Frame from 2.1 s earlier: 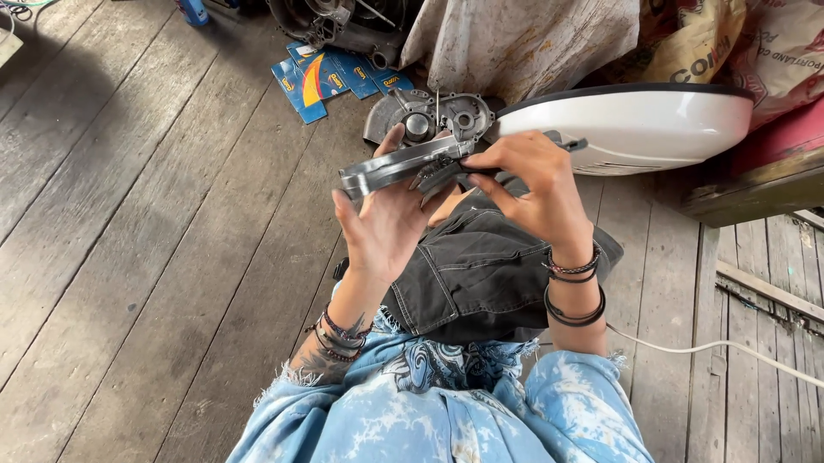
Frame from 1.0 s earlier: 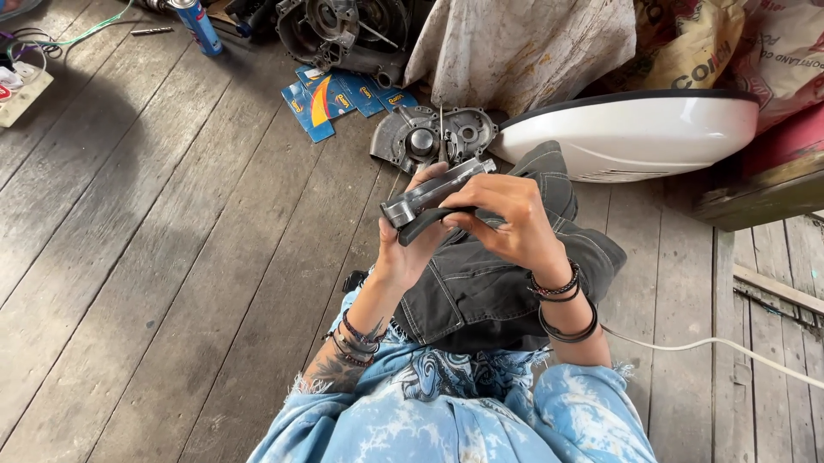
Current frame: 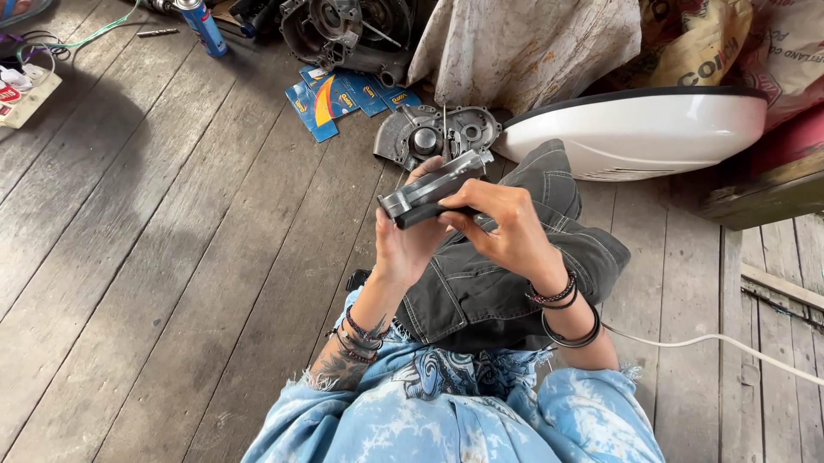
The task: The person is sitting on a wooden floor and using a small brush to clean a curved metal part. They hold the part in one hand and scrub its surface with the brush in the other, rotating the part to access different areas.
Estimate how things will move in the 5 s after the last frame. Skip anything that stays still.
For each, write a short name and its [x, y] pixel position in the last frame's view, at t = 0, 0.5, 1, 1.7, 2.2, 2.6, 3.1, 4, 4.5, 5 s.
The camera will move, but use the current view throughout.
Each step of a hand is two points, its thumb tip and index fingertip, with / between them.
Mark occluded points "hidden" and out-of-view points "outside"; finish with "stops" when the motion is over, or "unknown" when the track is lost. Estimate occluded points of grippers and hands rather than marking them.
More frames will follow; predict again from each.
curved metal brake shoe: [434, 186] [421, 177] [415, 187] [415, 192] [417, 194] [427, 196] [426, 195] [420, 200] [424, 204] [435, 208]
small black brush: [457, 203] [456, 206] [539, 163] [543, 157] [507, 177] [473, 192] [465, 204] [452, 219] [458, 215] [465, 204]
left hand: [372, 214]/[438, 161] [360, 222]/[423, 153] [415, 256]/[422, 158] [387, 262]/[419, 159] [350, 240]/[431, 146] [405, 275]/[415, 144] [436, 269]/[418, 145] [465, 270]/[401, 141] [484, 267]/[404, 140] [496, 269]/[420, 142]
right hand: [440, 212]/[441, 210] [429, 210]/[432, 210] [497, 168]/[509, 167] [510, 161]/[521, 158] [487, 173]/[490, 171] [476, 179]/[471, 179] [460, 180]/[457, 188] [441, 198]/[441, 209] [434, 195]/[438, 203] [457, 181]/[455, 190]

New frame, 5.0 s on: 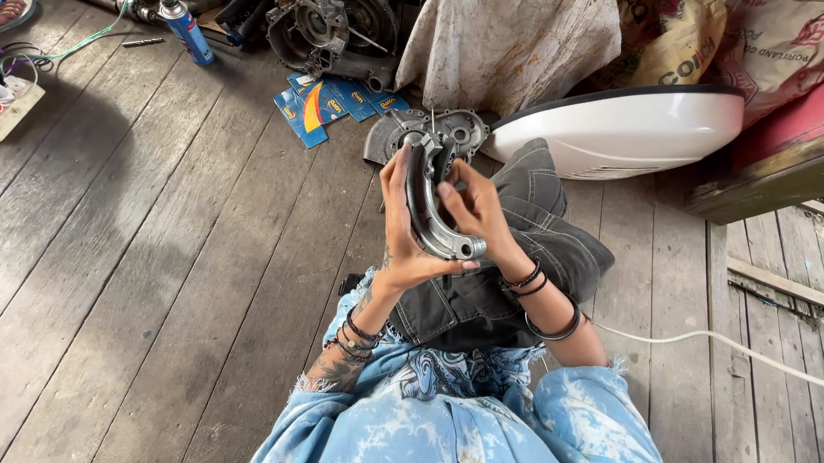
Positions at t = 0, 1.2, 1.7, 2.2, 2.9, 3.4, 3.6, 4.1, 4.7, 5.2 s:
curved metal brake shoe: [422, 210] [414, 206] [419, 214] [418, 222] [409, 225] [435, 244] stops
small black brush: [453, 206] [458, 235] [495, 177] [483, 181] [529, 157] [523, 138] [535, 132] [536, 136] stops
left hand: [484, 269]/[406, 145] [467, 269]/[390, 141] [476, 271]/[386, 142] [481, 283]/[390, 144] [468, 292]/[380, 143] [451, 320]/[427, 161] stops
right hand: [444, 183]/[443, 193] [435, 206]/[443, 216] [464, 172]/[465, 171] [462, 183]/[471, 184] [506, 152]/[503, 152] [494, 138]/[512, 164] [510, 124]/[531, 152] [512, 130]/[527, 155] [510, 140]/[524, 165] [520, 126]/[533, 154]

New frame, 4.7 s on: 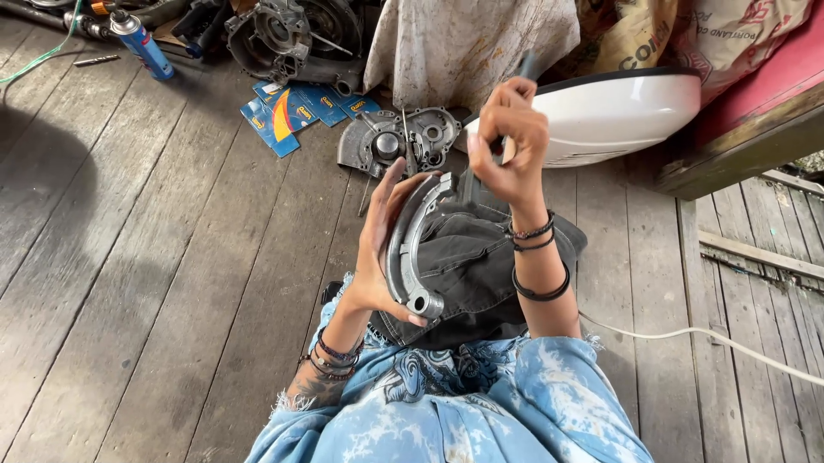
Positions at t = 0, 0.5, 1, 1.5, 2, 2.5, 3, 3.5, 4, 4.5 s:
curved metal brake shoe: [403, 247] [402, 247] [401, 251] [402, 250] [405, 252] [412, 256] [405, 251] [421, 240] [421, 243] [416, 250]
small black brush: [497, 129] [501, 130] [500, 126] [502, 124] [495, 132] [514, 134] [518, 126] [516, 136] [524, 146] [494, 160]
left hand: [421, 322]/[398, 162] [424, 320]/[396, 165] [422, 326]/[397, 166] [423, 326]/[402, 166] [423, 324]/[406, 167] [436, 332]/[409, 168] [434, 329]/[410, 172] [477, 281]/[419, 183] [481, 288]/[421, 181] [474, 292]/[415, 184]
right hand: [473, 134]/[488, 158] [481, 120]/[497, 147] [479, 120]/[498, 145] [481, 127]/[491, 149] [472, 142]/[490, 163] [491, 138]/[506, 162] [491, 116]/[504, 144] [464, 144]/[482, 172] [470, 153]/[488, 183] [440, 192]/[457, 214]

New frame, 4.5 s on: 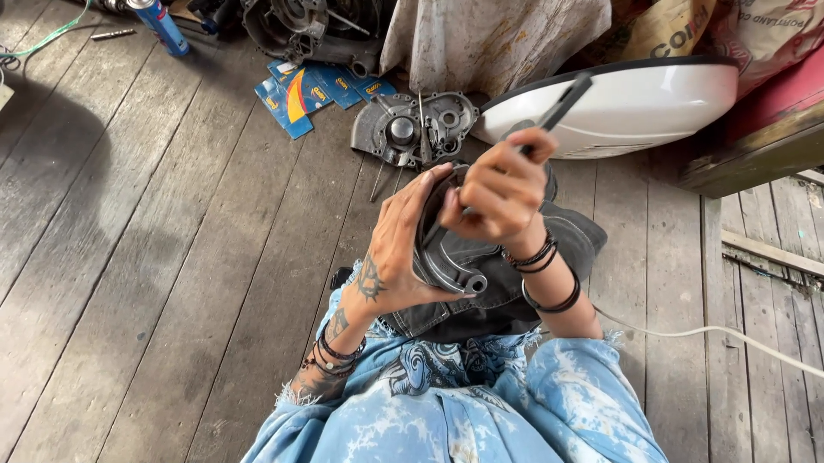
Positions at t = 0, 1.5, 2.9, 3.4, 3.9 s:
curved metal brake shoe: [429, 244] [412, 199] [407, 195] [393, 196] [401, 221]
small black brush: [515, 152] [458, 208] [534, 140] [495, 137] [505, 144]
left hand: [487, 289]/[431, 176] [354, 262]/[396, 141] [337, 235]/[402, 138] [421, 264]/[382, 137] [460, 293]/[378, 141]
right hand: [456, 184]/[473, 208] [412, 233]/[440, 210] [497, 167]/[518, 138] [421, 190]/[448, 156] [469, 168]/[487, 141]

